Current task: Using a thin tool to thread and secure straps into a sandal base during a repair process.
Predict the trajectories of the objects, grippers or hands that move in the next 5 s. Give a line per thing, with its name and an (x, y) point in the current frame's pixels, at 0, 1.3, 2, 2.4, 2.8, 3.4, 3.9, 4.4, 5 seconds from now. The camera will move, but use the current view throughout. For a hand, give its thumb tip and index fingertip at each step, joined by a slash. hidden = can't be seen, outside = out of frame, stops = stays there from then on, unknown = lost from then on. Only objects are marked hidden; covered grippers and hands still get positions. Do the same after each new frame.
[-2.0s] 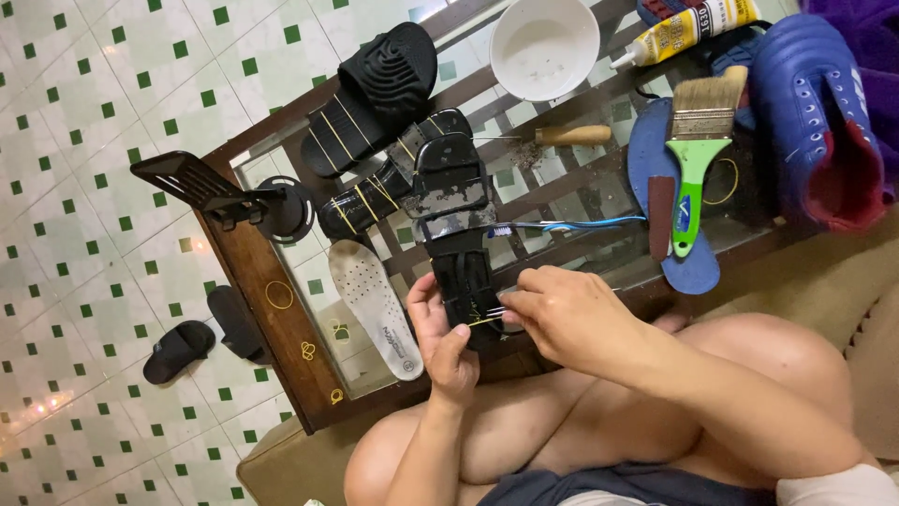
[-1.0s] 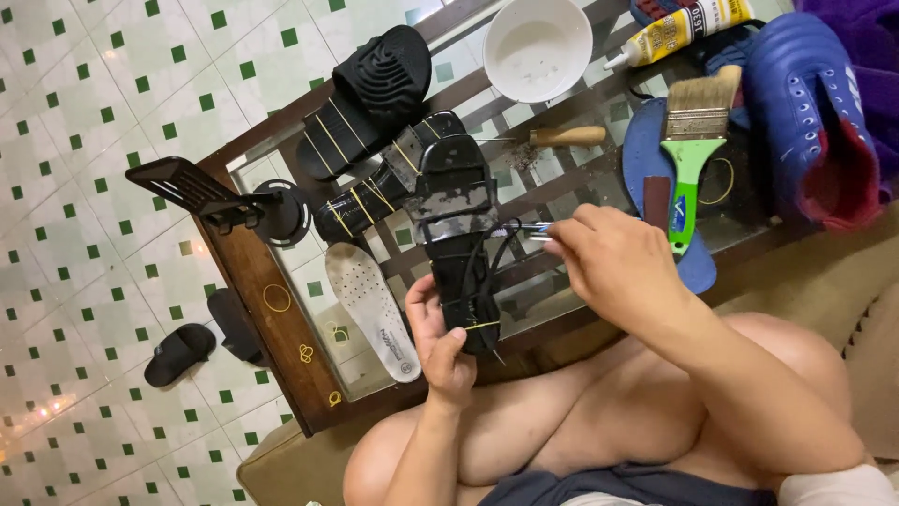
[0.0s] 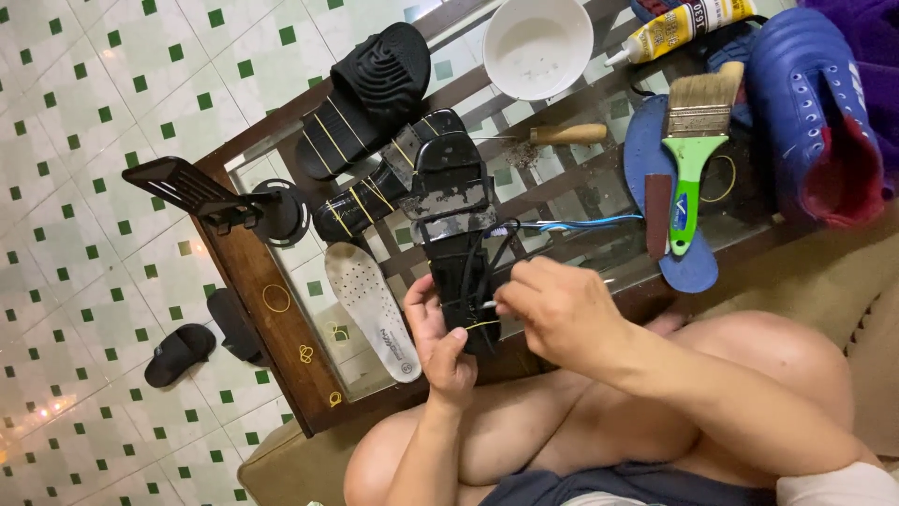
black sandal with clear straps: (455, 239) (445, 235) (459, 237) (455, 235) (452, 236) (447, 236) (452, 238) (449, 237) (432, 236)
metal tweezers: (492, 304) (506, 275) (476, 306) (477, 307) (479, 298) (479, 302) (478, 295) (482, 298) (484, 332)
black lace: (493, 256) (494, 213) (504, 214) (504, 218) (502, 221) (498, 223) (501, 222) (501, 223) (498, 249)
right hand: (501, 298)/(517, 311) (523, 274)/(522, 278) (495, 304)/(500, 304) (497, 303)/(504, 307) (493, 297)/(508, 299) (493, 302)/(508, 305) (493, 295)/(506, 298) (492, 296)/(511, 302) (492, 324)/(508, 328)

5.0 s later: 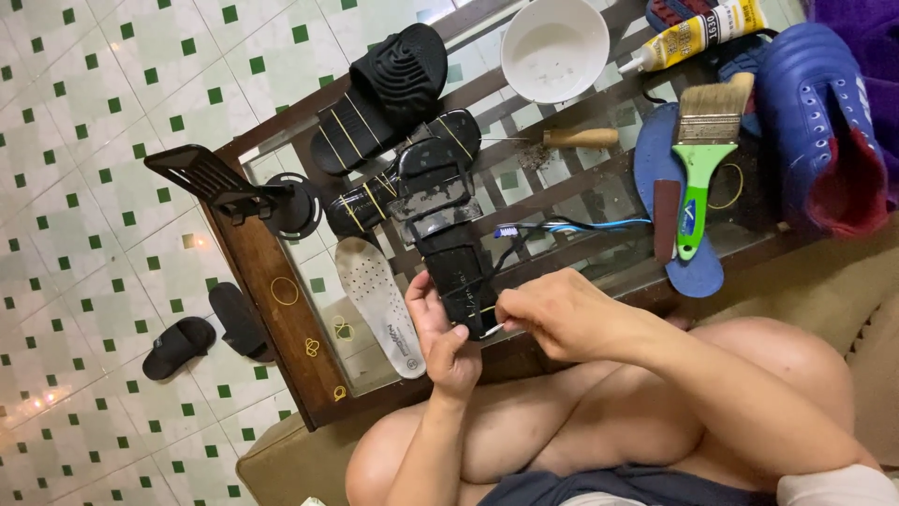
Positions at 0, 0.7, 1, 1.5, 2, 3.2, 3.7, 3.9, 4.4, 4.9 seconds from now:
black sandal with clear straps: (445, 233) (440, 234) (437, 236) (440, 235) (431, 237) (422, 234) (437, 234) (438, 235) (453, 234) (463, 230)
metal tweezers: (494, 329) (492, 337) (488, 340) (487, 342) (515, 330) (508, 295) (501, 333) (502, 336) (502, 353) (507, 351)
black lace: (511, 247) (512, 250) (502, 255) (522, 248) (520, 262) (560, 251) stops
left hand: (466, 336)/(424, 273) (470, 336)/(419, 276) (470, 334)/(416, 279) (473, 336)/(418, 278) (467, 337)/(413, 282) (472, 332)/(405, 282) (482, 336)/(415, 282) (486, 336)/(421, 283) (493, 340)/(431, 287) (496, 344)/(440, 288)
right hand: (503, 322)/(518, 326) (504, 327)/(510, 332) (506, 331)/(511, 339) (511, 329)/(504, 340) (542, 325)/(538, 327) (504, 315)/(508, 310) (489, 322)/(484, 321) (486, 324)/(484, 320) (497, 320)/(509, 323) (501, 331)/(512, 330)

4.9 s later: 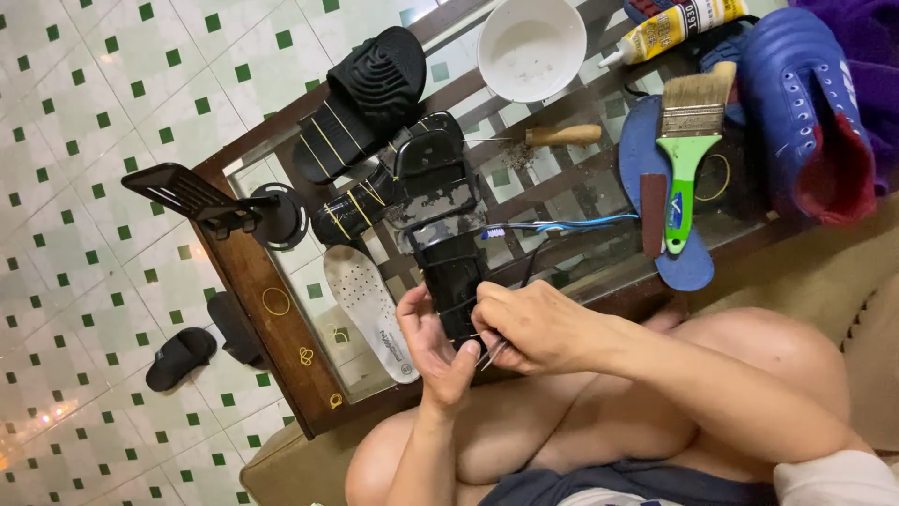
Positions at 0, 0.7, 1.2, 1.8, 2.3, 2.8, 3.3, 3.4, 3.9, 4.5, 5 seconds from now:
black sandal with clear straps: (445, 233) (435, 236) (441, 243) (414, 243) stops
metal tweezers: (492, 354) (489, 364) (499, 368) (479, 325) (470, 326) (470, 325) (472, 315) (471, 320) (471, 322) (480, 299) (477, 311)
black lace: (531, 261) (531, 261) (531, 261) (531, 261) (526, 263) (525, 263) (527, 261) (528, 261) (531, 260) (487, 320) (478, 312)
left hand: (482, 347)/(424, 292) (471, 334)/(414, 301) (466, 360)/(420, 299) (455, 353)/(397, 303) (449, 355)/(397, 303) (453, 354)/(405, 304) (442, 349)/(394, 300) (443, 350)/(396, 302) (456, 348)/(407, 302) stops
right hand: (484, 335)/(497, 333) (479, 340)/(495, 338) (491, 357)/(493, 351) (493, 322)/(508, 324) (483, 322)/(497, 321) (478, 319)/(497, 323) (498, 306)/(497, 314) (495, 310)/(493, 320) (485, 314)/(499, 317) (493, 292)/(499, 297) (486, 311)/(494, 305)

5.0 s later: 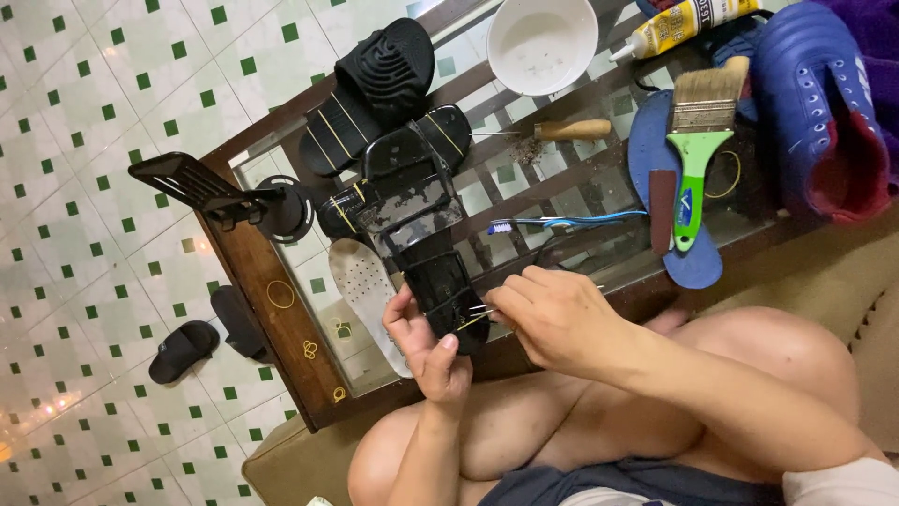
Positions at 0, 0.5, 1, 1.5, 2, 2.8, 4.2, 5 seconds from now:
black sandal with clear straps: (420, 235) (425, 235) (444, 235) (431, 235) (435, 236) (449, 236) stops
metal tweezers: (482, 309) (483, 307) (506, 267) (493, 309) (482, 315) (519, 249) (492, 293) (558, 218)
black lace: (485, 312) (477, 301) (507, 303) (479, 299) (477, 299) (500, 290) (502, 314) (485, 269)
left hand: (454, 344)/(405, 298) (455, 339)/(410, 297) (463, 344)/(419, 296) (456, 340)/(411, 296) (467, 335)/(416, 294) (471, 337)/(421, 292) (466, 333)/(418, 292) (455, 333)/(415, 292)
right hand: (491, 310)/(499, 304) (498, 297)/(504, 307) (529, 263)/(525, 270) (501, 309)/(514, 310) (502, 306)/(510, 316) (532, 249)/(535, 250) (512, 280)/(509, 298) (579, 216)/(581, 224)

